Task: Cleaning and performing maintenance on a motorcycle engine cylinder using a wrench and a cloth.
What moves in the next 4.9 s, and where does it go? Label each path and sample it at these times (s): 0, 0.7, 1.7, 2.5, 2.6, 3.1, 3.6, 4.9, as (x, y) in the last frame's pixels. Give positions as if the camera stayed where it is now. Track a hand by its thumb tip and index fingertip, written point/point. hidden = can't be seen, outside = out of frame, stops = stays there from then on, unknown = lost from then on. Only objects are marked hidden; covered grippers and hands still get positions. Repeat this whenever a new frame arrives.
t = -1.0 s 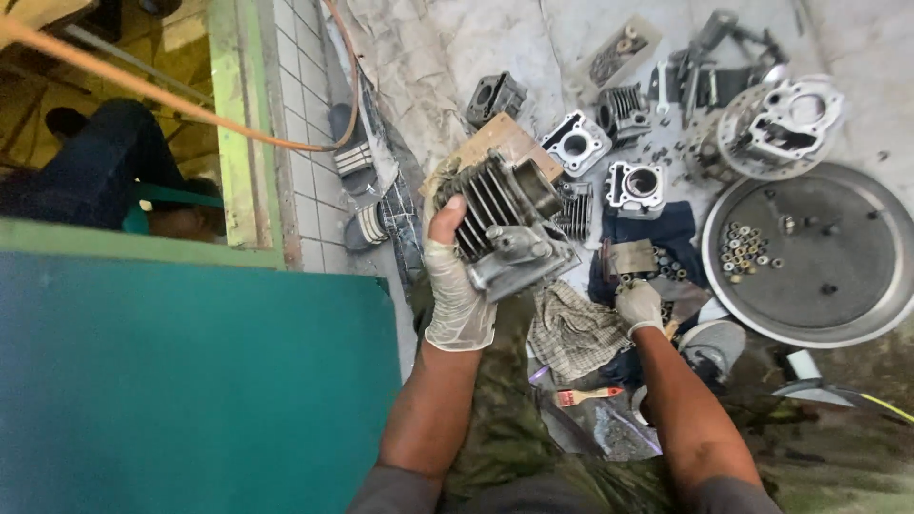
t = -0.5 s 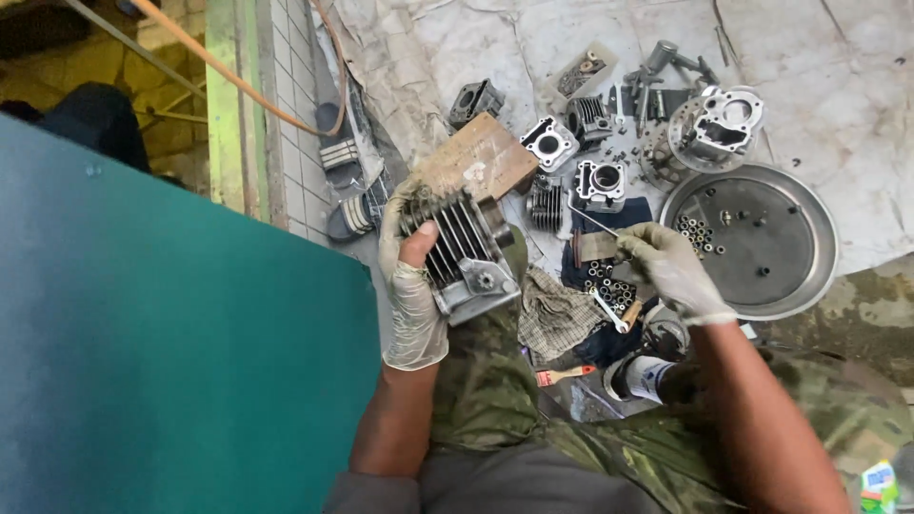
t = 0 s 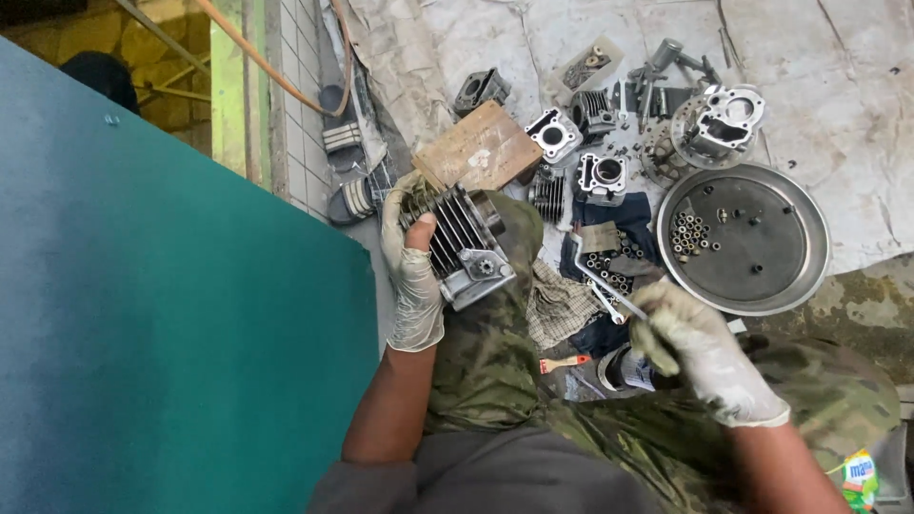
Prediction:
offset ring wrench: (614, 293) (592, 296) (592, 285) (582, 298) (583, 283) (570, 288) (582, 288) (570, 279)
left hand: (426, 219)/(407, 182) (439, 219)/(427, 175) (443, 216)/(427, 175) (444, 217)/(446, 186) (446, 216)/(446, 184) (436, 217)/(432, 192) (440, 220)/(434, 194) (447, 225)/(436, 198)
right hand: (653, 314)/(626, 312) (619, 340)/(607, 294) (666, 298)/(611, 253) (649, 317)/(597, 267) (660, 290)/(593, 246) (595, 329)/(572, 272) (608, 306)/(599, 331) (577, 290)/(569, 301)

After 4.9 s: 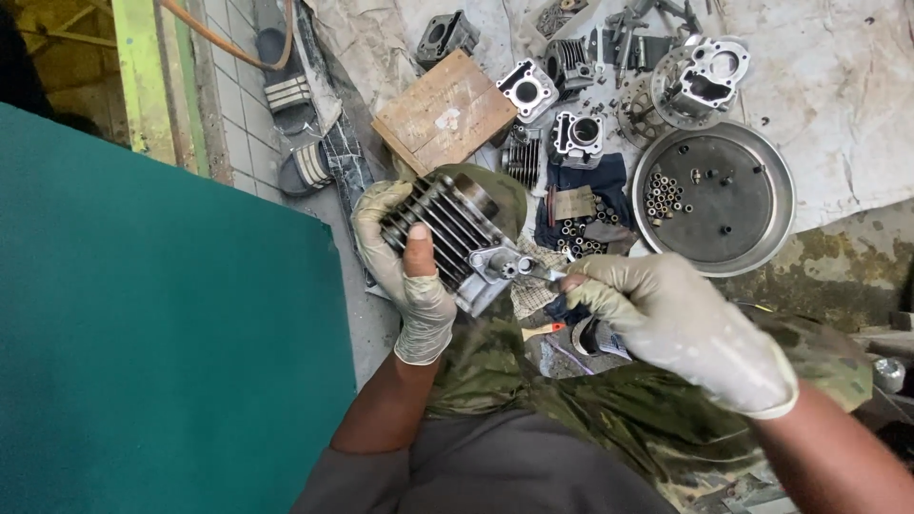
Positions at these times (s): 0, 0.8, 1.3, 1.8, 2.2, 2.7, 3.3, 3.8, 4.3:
finned engine cylinder: (454, 240) (465, 239) (459, 235) (459, 236) (461, 230) (457, 235) (445, 235) (433, 233) (417, 235)
offset ring wrench: (558, 277) (594, 239) (552, 261) (549, 282) (498, 270) (506, 253) (577, 259) hidden hidden
checkered beige cloth: (533, 294) (533, 294) (533, 294) (533, 294) (533, 294) (533, 294) (533, 294) (548, 247) (558, 212)
left hand: (419, 229)/(404, 191) (429, 215)/(425, 179) (432, 208)/(421, 181) (429, 210)/(419, 181) (434, 220)/(428, 185) (428, 220)/(424, 184) (392, 208)/(390, 178) (349, 210)/(359, 176) (337, 211)/(349, 173)
right hand: (567, 291)/(557, 298) (574, 268)/(576, 249) (523, 278)/(531, 259) (527, 282)/(526, 250) (496, 280)/(503, 248) (498, 285)/(497, 218) (581, 268)/(578, 270) (567, 266)/(568, 233) (543, 214)/(539, 228)

